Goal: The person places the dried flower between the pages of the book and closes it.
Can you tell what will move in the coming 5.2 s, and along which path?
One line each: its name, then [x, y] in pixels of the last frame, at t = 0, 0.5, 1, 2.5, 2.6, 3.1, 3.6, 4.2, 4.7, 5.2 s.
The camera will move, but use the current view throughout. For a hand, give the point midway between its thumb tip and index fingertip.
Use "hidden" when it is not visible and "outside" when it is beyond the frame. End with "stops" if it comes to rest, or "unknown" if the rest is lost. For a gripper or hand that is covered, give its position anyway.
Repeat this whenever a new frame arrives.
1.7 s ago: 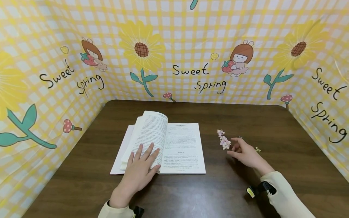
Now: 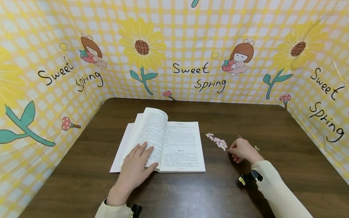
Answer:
pink dried flower sprig: [218, 142] [218, 142] [218, 144] [208, 133] [206, 133] [197, 129] [184, 132] [177, 137] stops
right hand: [223, 152] [222, 153] [223, 154] [208, 147] [206, 147] [195, 144] [181, 146] [175, 150] [175, 150] [178, 149]

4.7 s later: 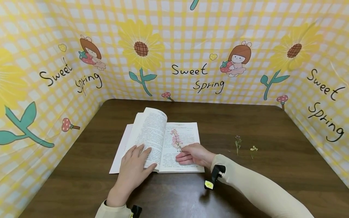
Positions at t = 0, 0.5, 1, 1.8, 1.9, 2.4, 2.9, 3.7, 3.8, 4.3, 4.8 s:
left hand: [148, 156] [149, 155] [153, 156] [160, 164] [159, 163] [159, 163] [158, 165] [160, 165] [160, 164] [160, 157] [162, 162]
right hand: [174, 151] [177, 150] [189, 151] [219, 149] [223, 149] [230, 148] [232, 148] [241, 148] stops

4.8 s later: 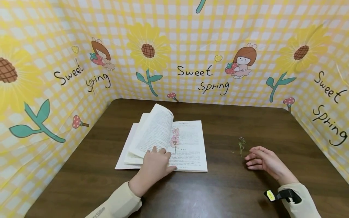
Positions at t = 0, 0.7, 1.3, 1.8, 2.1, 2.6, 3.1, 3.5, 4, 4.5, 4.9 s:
left hand: [166, 160] [163, 163] [164, 157] [167, 165] [165, 161] [161, 153] [148, 151] [141, 150] [137, 150] stops
right hand: [243, 151] [244, 151] [243, 151] [243, 151] [244, 151] [243, 151] [242, 151] [241, 149] [236, 148] [234, 155] [235, 154]

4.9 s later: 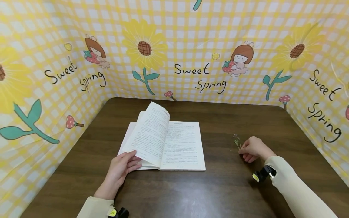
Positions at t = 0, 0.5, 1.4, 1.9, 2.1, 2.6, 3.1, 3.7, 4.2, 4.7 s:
green dried sprig with purple buds: [237, 142] [236, 143] [235, 144] [235, 144] [233, 144] [232, 143] [232, 144] [234, 139] [226, 134] [214, 131]
right hand: [233, 153] [234, 154] [236, 155] [234, 154] [234, 154] [233, 153] [235, 152] [232, 147] [223, 144] [211, 141]

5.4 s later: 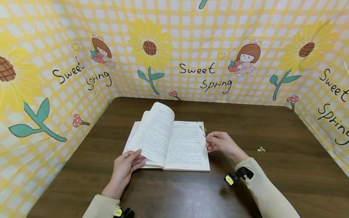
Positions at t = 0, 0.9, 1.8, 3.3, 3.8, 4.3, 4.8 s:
green dried sprig with purple buds: [202, 129] [186, 135] [184, 138] stops
left hand: [135, 152] [135, 152] [135, 152] [148, 149] [160, 148] [174, 163] [171, 165]
right hand: [200, 139] [182, 142] [182, 146] [233, 152] [246, 155] [256, 153] [265, 154]

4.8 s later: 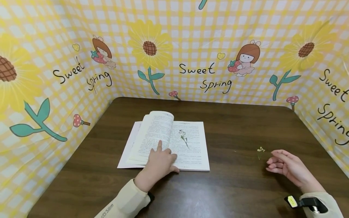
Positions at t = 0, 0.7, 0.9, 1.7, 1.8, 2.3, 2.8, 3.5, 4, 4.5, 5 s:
small yellow dried flower: [261, 151] [261, 151] [261, 151] [261, 151] [261, 151] [263, 150] [260, 149] [261, 149] [252, 142] [229, 138] [212, 135]
left hand: [171, 165] [168, 155] [165, 153] [148, 153] [147, 154] [144, 155] stops
right hand: [265, 154] [265, 155] [266, 155] [261, 156] [259, 157] [254, 159] [255, 159] [254, 160] [244, 152] [223, 149] [205, 147]

